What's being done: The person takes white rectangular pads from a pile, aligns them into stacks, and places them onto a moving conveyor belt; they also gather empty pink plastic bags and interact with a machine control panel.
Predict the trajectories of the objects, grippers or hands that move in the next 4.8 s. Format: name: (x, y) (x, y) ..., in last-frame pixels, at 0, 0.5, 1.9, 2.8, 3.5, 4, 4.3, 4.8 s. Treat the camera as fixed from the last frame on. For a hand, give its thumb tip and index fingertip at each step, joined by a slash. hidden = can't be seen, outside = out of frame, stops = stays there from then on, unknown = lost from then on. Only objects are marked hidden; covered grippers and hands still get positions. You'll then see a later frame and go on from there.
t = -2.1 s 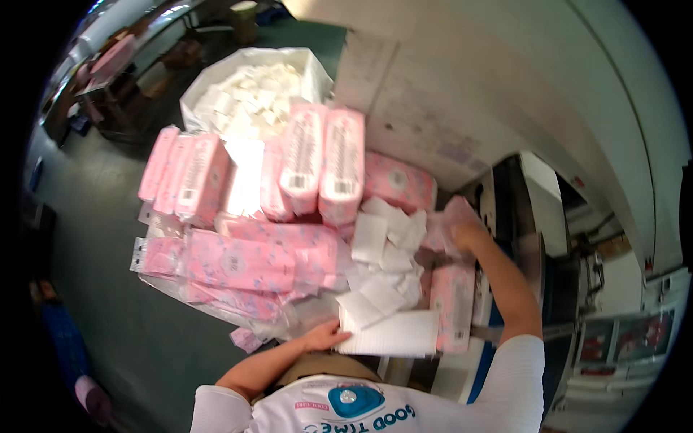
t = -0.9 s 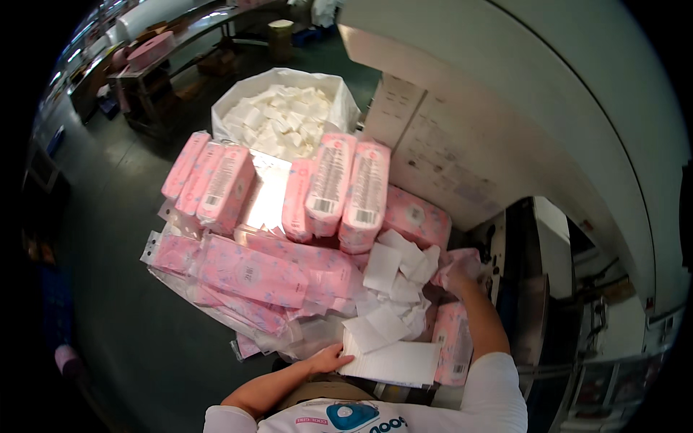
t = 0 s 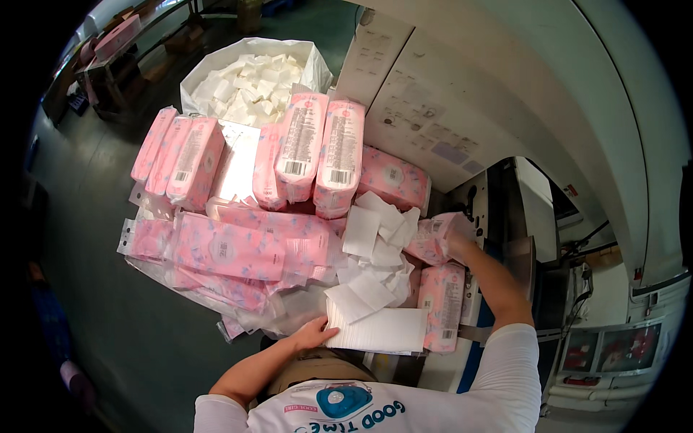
open translucent pink bag: (439, 237) (436, 239) (436, 241) (485, 239) (444, 255) stops
small bunch of white pads: hidden hidden hidden hidden (512, 172) (298, 304) (306, 304) (303, 308)
left hand: (339, 330)/(336, 324) (338, 331)/(333, 326) (341, 331)/(331, 328) (343, 330)/(337, 325) (343, 328)/(336, 321) (344, 339)/(342, 325) (332, 353)/(330, 340) (300, 313)/(292, 297)
right hand: (446, 240)/(450, 235) (442, 241)/(443, 238) (433, 237)/(441, 238) (502, 228)/(495, 219) (525, 171)/(525, 164) (313, 292)/(306, 284) (327, 294)/(319, 290) (328, 292)/(319, 287)

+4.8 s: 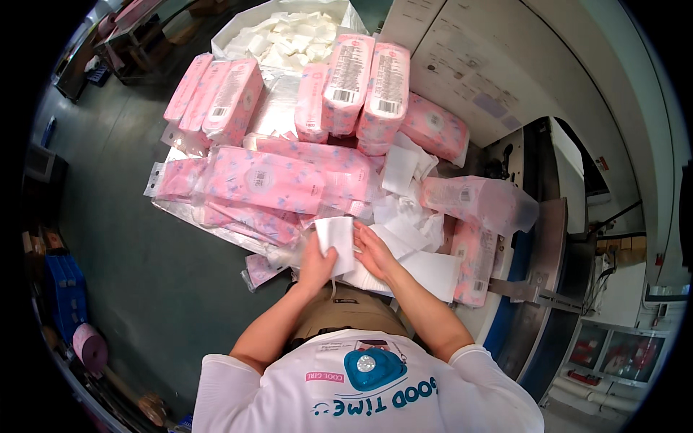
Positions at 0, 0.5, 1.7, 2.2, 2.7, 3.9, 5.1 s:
long stack of white pads: (417, 275) (403, 270) (376, 272) (424, 290) (519, 420) hidden hidden
small bunch of white pads: (336, 245) (360, 261) (313, 245) (361, 254) (535, 387) hidden hidden
pink plastic pad package: (233, 101) (233, 101) (233, 101) (233, 101) hidden hidden (252, 105)
left hand: (333, 250)/(326, 233) (360, 260)/(351, 248) (317, 280)/(307, 228) (363, 289)/(361, 248) (536, 400)/(546, 374) (499, 292)/(500, 283) (242, 58)/(233, 61)
right hand: (363, 230)/(353, 225) (430, 271)/(441, 260) (401, 313)/(432, 294) (424, 321)/(444, 305) outside (492, 403)/(493, 398) (371, 265)/(377, 243)

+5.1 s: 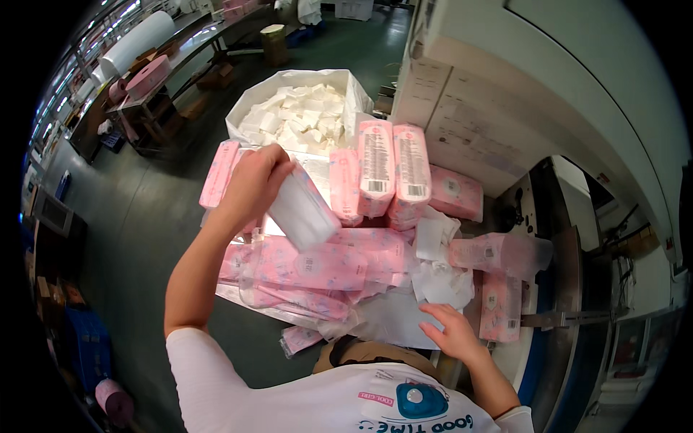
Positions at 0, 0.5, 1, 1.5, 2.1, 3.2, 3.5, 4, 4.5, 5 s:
pink plastic pad package: (300, 206) (441, 342) (451, 352) (474, 338) (464, 326) (463, 318) (474, 321) (437, 321) (461, 324) (445, 325)
loose white pad: hidden hidden hidden hidden hidden (527, 299) (541, 333) (446, 353) (450, 382) (380, 320)
left hand: (289, 167)/(282, 170) (451, 311)/(453, 311) (446, 327)/(449, 324) (453, 354)/(464, 334) (440, 355)/(446, 349) (437, 343)/(447, 334) (448, 345)/(456, 340) (463, 342)/(464, 339) (445, 334)/(455, 324) (388, 324)/(388, 320)
right hand: (422, 328)/(423, 308) (445, 335)/(452, 314) (455, 330)/(458, 332) (493, 352)/(489, 352) (446, 360)/(455, 356) (545, 288)/(539, 283) (551, 311)/(548, 304) (446, 342)/(437, 337) (455, 399)/(452, 392) (397, 341)/(394, 339)

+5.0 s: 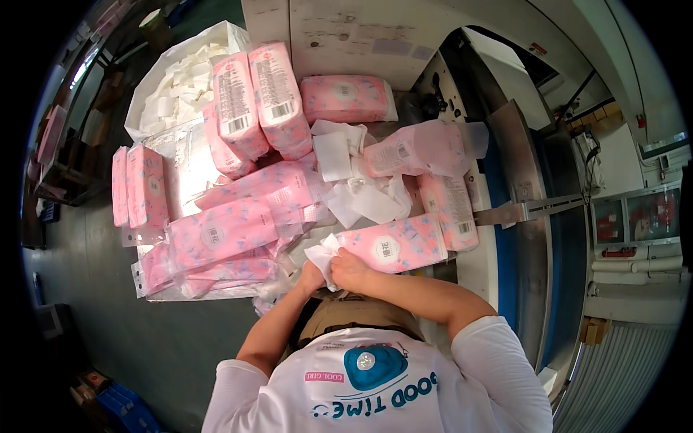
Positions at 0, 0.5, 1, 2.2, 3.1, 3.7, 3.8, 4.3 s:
pink plastic pad package: (388, 247) (266, 264) (181, 210) (203, 192) stops
long stack of white pads: hidden (396, 240) (394, 241) (367, 245) (460, 265) (553, 309) (544, 312) (540, 360)
loose white pad: (323, 259) (335, 258) (327, 255) (396, 200) stops
left hand: (329, 261)/(330, 256) (195, 271)/(196, 286) (248, 183)/(247, 184) (330, 242)/(325, 235) (406, 272)/(404, 248) (559, 292)/(556, 262) (551, 297)/(541, 277) (532, 377)/(530, 358)
right hand: (342, 278)/(340, 276) (351, 272)/(350, 270) (346, 264)/(344, 263) (404, 241)/(413, 235) (481, 305)/(524, 275) (569, 320)/(570, 316) (562, 316)/(561, 312) (555, 334)/(564, 327)

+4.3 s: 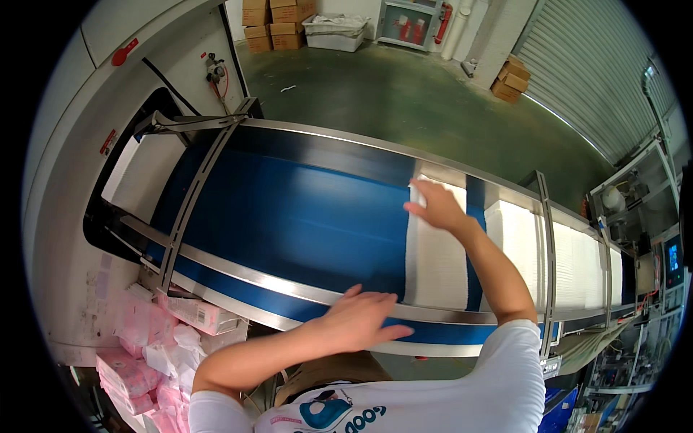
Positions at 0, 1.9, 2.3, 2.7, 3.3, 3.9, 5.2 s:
pink plastic pad package: hidden outside (207, 422) (208, 431) (181, 420) (181, 411) (224, 362)
left hand: (399, 332)/(380, 306) outside (193, 414)/(196, 408) (197, 410)/(196, 405) (212, 428)/(206, 424) (208, 423)/(202, 420) (228, 401)/(226, 393)
right hand: (405, 211)/(410, 185) (179, 411)/(175, 399) (181, 402)/(185, 402) (190, 422)/(192, 418) (196, 427)/(205, 431) (191, 402)/(179, 398) (230, 405)/(232, 405)

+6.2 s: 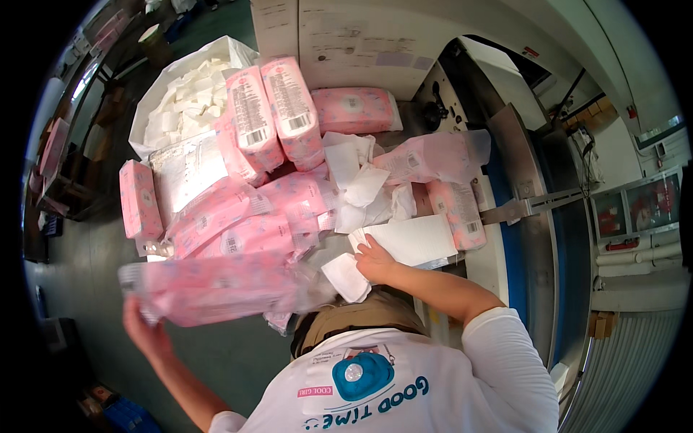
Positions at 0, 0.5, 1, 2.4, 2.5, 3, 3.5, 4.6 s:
pink plastic pad package: (222, 289) (263, 260) (263, 260) (263, 260) (263, 260) (263, 260) (195, 231) (194, 220)
long stack of white pads: (406, 241) (404, 243) (397, 245) (592, 280) (580, 286) (548, 323) hidden hidden
pink plastic pad package: (140, 200) (140, 200) (140, 200) (140, 200) (140, 200) (140, 200) (140, 200) (352, 251)
loose white pad: (345, 277) (335, 243) hidden hidden hidden hidden hidden hidden
left hand: (133, 300)/(140, 292) (329, 278)/(324, 268) (370, 265)/(356, 246) (583, 262)/(576, 234) (575, 267)/(562, 247) (548, 341)/(537, 325) (221, 207)/(219, 207) (269, 280)/(270, 282)
right hand: (368, 269)/(367, 268) (351, 216)/(347, 220) (420, 237)/(438, 220) (595, 299)/(596, 296) (586, 300)/(584, 298) (571, 312)/(580, 304) (471, 302)/(472, 287) (369, 196)/(334, 195)

